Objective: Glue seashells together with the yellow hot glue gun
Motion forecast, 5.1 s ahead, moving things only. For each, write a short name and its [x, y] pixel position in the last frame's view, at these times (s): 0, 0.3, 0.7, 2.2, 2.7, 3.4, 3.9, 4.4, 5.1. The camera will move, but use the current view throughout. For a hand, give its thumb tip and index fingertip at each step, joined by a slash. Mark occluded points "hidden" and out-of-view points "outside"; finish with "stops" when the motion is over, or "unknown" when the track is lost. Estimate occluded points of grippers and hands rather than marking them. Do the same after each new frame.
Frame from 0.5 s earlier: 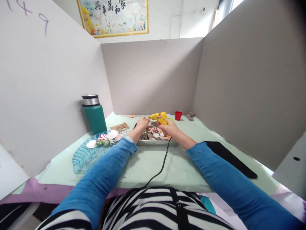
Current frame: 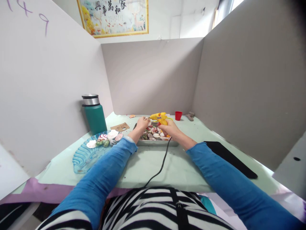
yellow hot glue gun: [161, 118] [161, 118] [160, 118] [160, 118] [161, 121] [162, 125] [159, 133] stops
white seashell piece: [148, 122] [148, 122] [149, 122] [149, 122] [148, 122] [148, 121] [152, 122] [156, 124] [156, 124]
left hand: [149, 120]/[149, 120] [150, 120]/[150, 120] [151, 121]/[150, 121] [150, 120]/[150, 121] [150, 120]/[150, 120] [148, 119]/[148, 118] [154, 118]/[153, 119] [159, 120]/[157, 121] [161, 120]/[157, 122]

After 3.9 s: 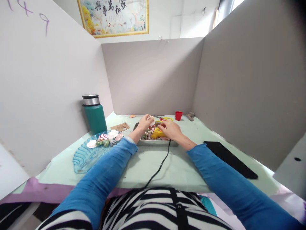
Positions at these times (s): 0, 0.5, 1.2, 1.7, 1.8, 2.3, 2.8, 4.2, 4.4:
left hand: [154, 118]/[153, 119] [159, 120]/[157, 121] stops
right hand: [158, 126]/[161, 129] [160, 122]/[161, 127] stops

